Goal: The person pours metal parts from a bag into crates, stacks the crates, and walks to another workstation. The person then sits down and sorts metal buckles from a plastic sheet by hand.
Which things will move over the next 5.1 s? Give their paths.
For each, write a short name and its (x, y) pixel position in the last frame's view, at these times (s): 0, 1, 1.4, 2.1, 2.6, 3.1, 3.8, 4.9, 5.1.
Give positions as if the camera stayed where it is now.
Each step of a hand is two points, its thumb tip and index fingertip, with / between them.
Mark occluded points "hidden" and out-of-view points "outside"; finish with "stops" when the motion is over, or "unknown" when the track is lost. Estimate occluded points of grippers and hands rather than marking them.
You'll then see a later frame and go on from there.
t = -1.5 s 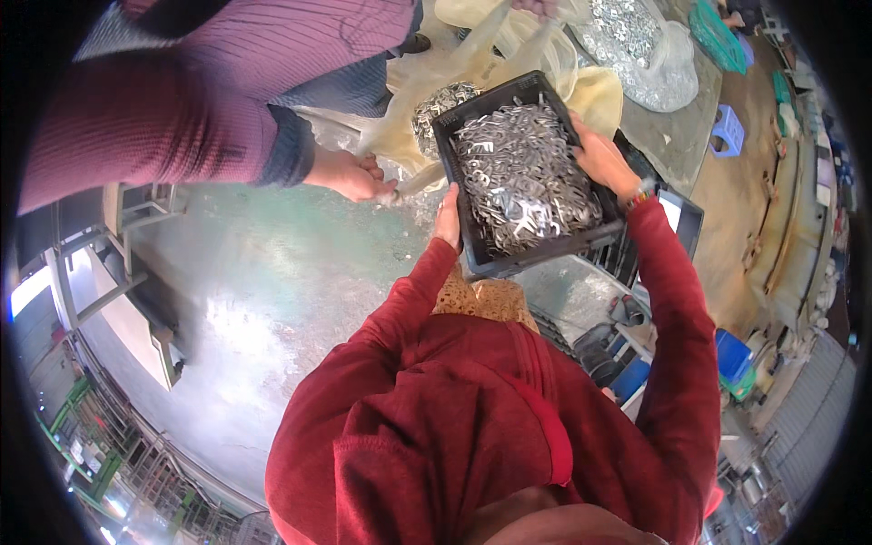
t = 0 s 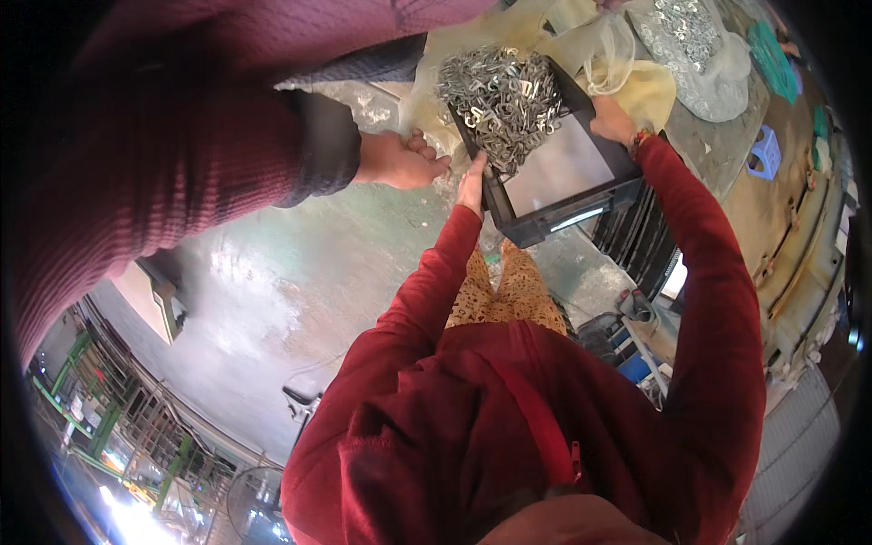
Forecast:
black plastic crate with white liner: (548, 153) (746, 317) stops
black plastic crate with white liner: hidden (626, 288) (653, 354) (656, 413) (663, 465) (657, 504) (665, 488) hidden hidden
left hand: (476, 158)/(488, 167) (544, 245)/(553, 228) (625, 252)/(625, 243) (659, 402)/(668, 337) (627, 513)/(667, 411) outside/(647, 467) (556, 509)/(548, 437) unknown
right hand: (596, 120)/(592, 104) (623, 322)/(644, 318) (609, 400)/(634, 394) (608, 468)/(628, 462) (627, 495)/(649, 487) (630, 531)/(650, 524) (674, 524)/(693, 509) unknown

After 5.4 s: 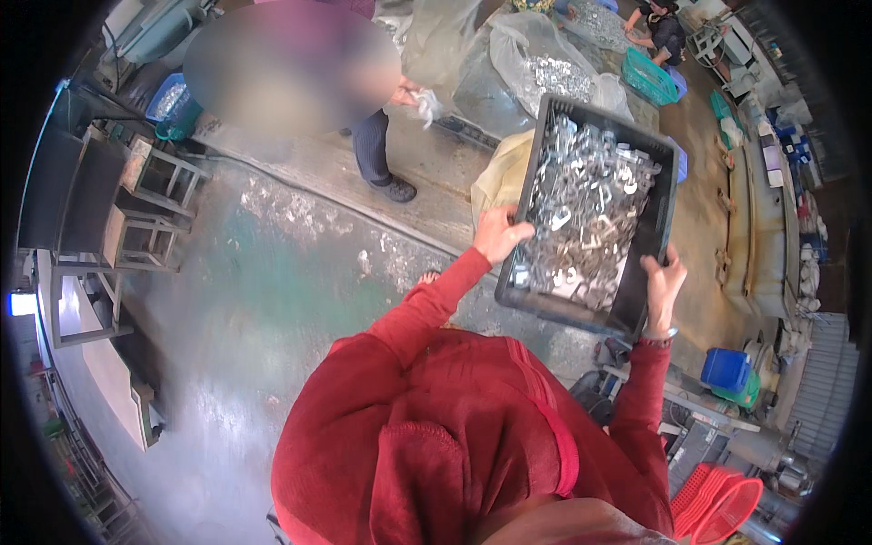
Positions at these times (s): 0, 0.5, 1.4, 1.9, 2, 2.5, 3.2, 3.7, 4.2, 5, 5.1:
black plastic crate with white liner: (590, 215) (527, 148) (473, 165) (465, 184) (480, 191) (658, 258) (663, 339) stops
black plastic crate: (529, 391) (529, 391) (529, 391) (529, 391) (529, 391) (529, 391) (544, 403) (560, 411) (573, 384) (572, 334) (572, 334)
left hand: (530, 229)/(514, 226) (495, 188)/(494, 189) (401, 181)/(394, 178) (402, 196)/(407, 194) (428, 229)/(427, 221) (618, 239)/(613, 238) (536, 369)/(539, 361) (529, 374)/(527, 369) (524, 377)/(518, 366) (538, 362)/(531, 356) (538, 360)/(533, 358)
right hand: (649, 258)/(650, 243) (603, 155)/(606, 118) (497, 140)/(496, 140) (476, 156)/(471, 145) (516, 185)/(508, 156) (570, 467)/(571, 472) (510, 420)/(510, 424) (535, 438)/(536, 441) (577, 408)/(589, 397) (603, 321)/(595, 296) (599, 317)/(591, 293)

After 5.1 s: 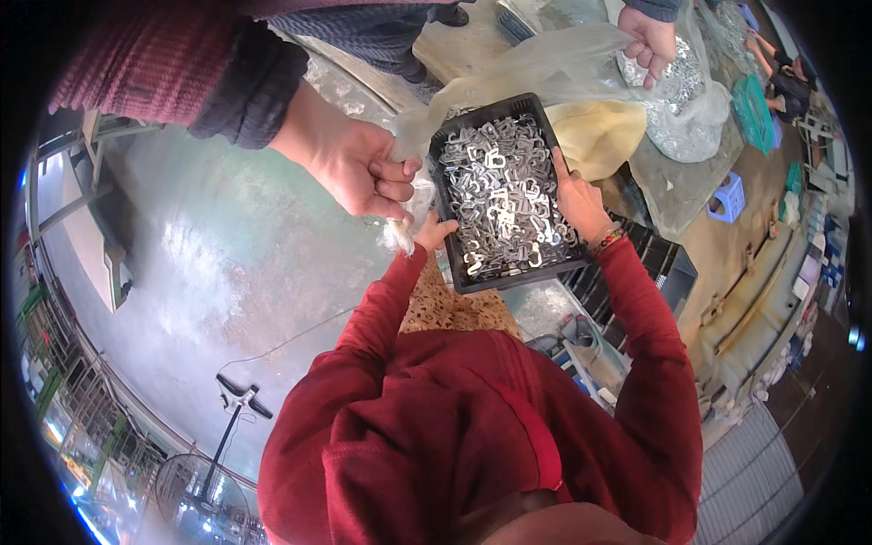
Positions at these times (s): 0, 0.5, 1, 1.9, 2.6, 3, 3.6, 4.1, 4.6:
black plastic crate: (507, 193) (513, 170) (500, 168) (517, 165) (527, 230) (590, 290) (693, 377) (672, 407) (615, 360)
left hand: (456, 223)/(454, 218) (449, 208)/(445, 201) (401, 142)/(418, 151) (430, 116)/(437, 108) (462, 214)/(459, 215) (544, 250)/(551, 234) (706, 337)/(707, 330) (686, 370)/(689, 366) (625, 335)/(624, 332)
right hand: (566, 191)/(563, 150) (558, 131)/(548, 100) (533, 125)/(531, 115) (537, 129)/(541, 126) (558, 203)/(558, 188) (608, 326)/(617, 321) (544, 454)/(546, 441) (554, 439)/(555, 426) (449, 378)/(444, 369)

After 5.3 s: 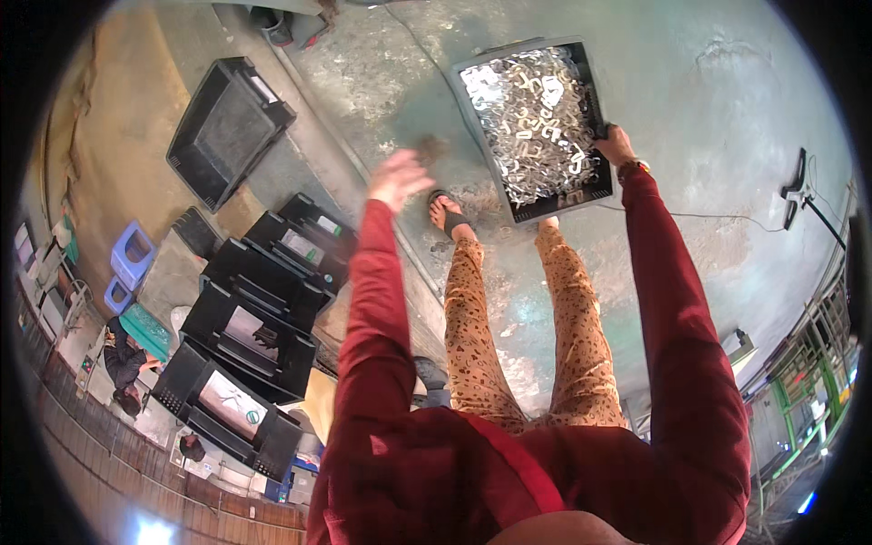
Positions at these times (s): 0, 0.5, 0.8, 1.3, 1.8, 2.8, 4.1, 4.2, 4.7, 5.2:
black plastic crate with white liner: (534, 129) (495, 152) (523, 333) (492, 443) (475, 422) (424, 353) (464, 390) (459, 375) (365, 420) hidden
left hand: (410, 161)/(411, 151) (450, 198)/(430, 199) (487, 399)/(464, 390) (492, 489)/(485, 484) (501, 453)/(493, 445) (451, 395)/(448, 387) (478, 443)/(478, 437) (455, 473)/(457, 466) (493, 444)/(492, 428) (470, 436)/(474, 426)
right hand: (595, 140)/(599, 130) (583, 178)/(586, 160) (621, 351)/(623, 330) (532, 449)/(527, 433) (482, 459)/(476, 450) (366, 387)/(364, 375) (494, 405)/(462, 384) (568, 374)/(558, 333) unknown

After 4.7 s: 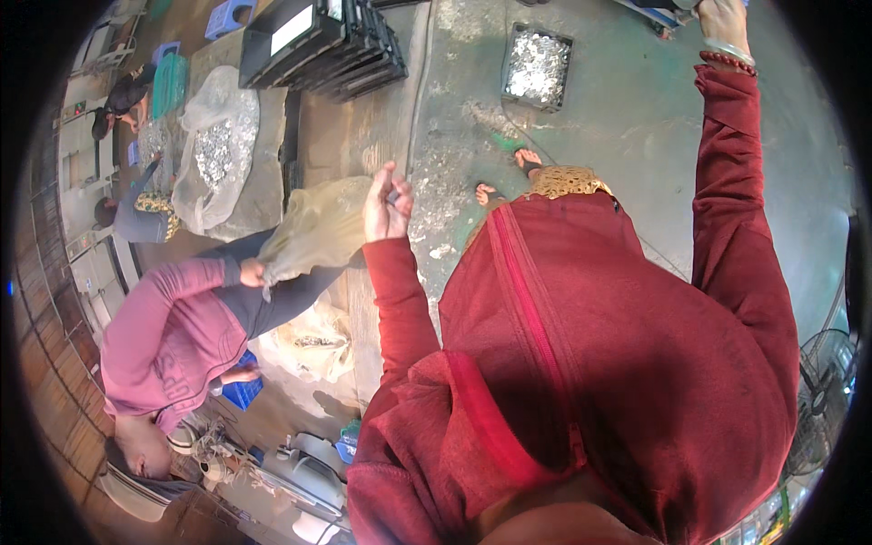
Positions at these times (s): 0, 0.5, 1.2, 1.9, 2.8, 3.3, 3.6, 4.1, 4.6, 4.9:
black plastic crate with white liner: (289, 34) (289, 34) (289, 34) (291, 43) (298, 46) outside outside outside outside outside
black plastic crate with white liner: (362, 25) outside hidden outside outside outside outside hidden hidden hidden
left hand: (378, 162)/(386, 158) (359, 184)/(368, 180) (261, 58)/(282, 75) (282, 78)/(290, 92) (280, 91)/(284, 97) (228, 41)/(230, 46) outside outside outside (314, 14)/(311, 35)

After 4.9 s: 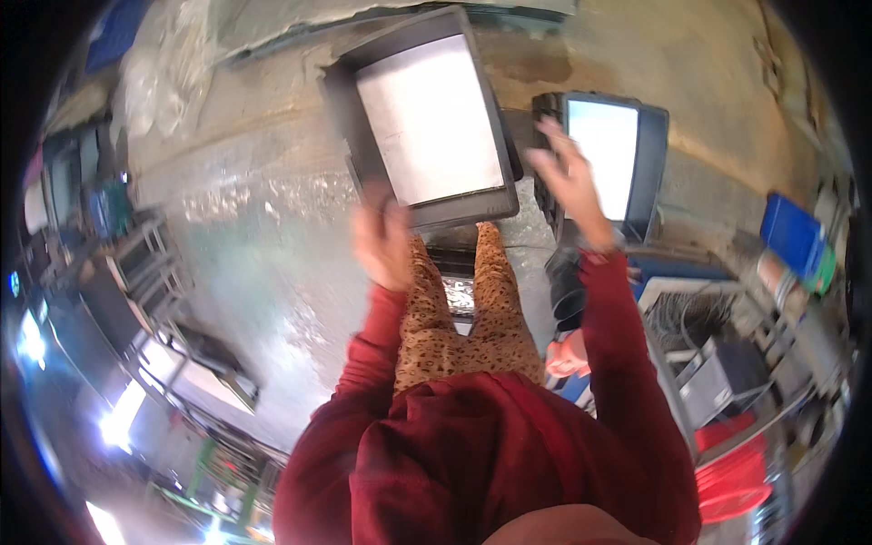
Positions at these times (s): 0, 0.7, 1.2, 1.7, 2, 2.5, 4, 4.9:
black plastic crate with white liner: (424, 123) (659, 199) (635, 183) (636, 185) (637, 182) (623, 189) hidden hidden
black plastic crate with white liner: hidden (434, 122) (434, 122) (434, 122) (434, 122) (434, 122) (671, 204) (662, 204)
left hand: (407, 210)/(377, 189) (603, 252)/(584, 204) (584, 234)/(567, 200) (588, 240)/(572, 207) (586, 239)/(572, 205) (428, 203)/(412, 193) (621, 244)/(602, 201) (614, 245)/(588, 204)
right hand: (536, 157)/(548, 127) (691, 238)/(697, 221) (664, 215)/(682, 202) (669, 224)/(688, 213) (667, 221)/(686, 211) (602, 172)/(603, 151) (697, 255)/(711, 235) (694, 246)/(716, 232)

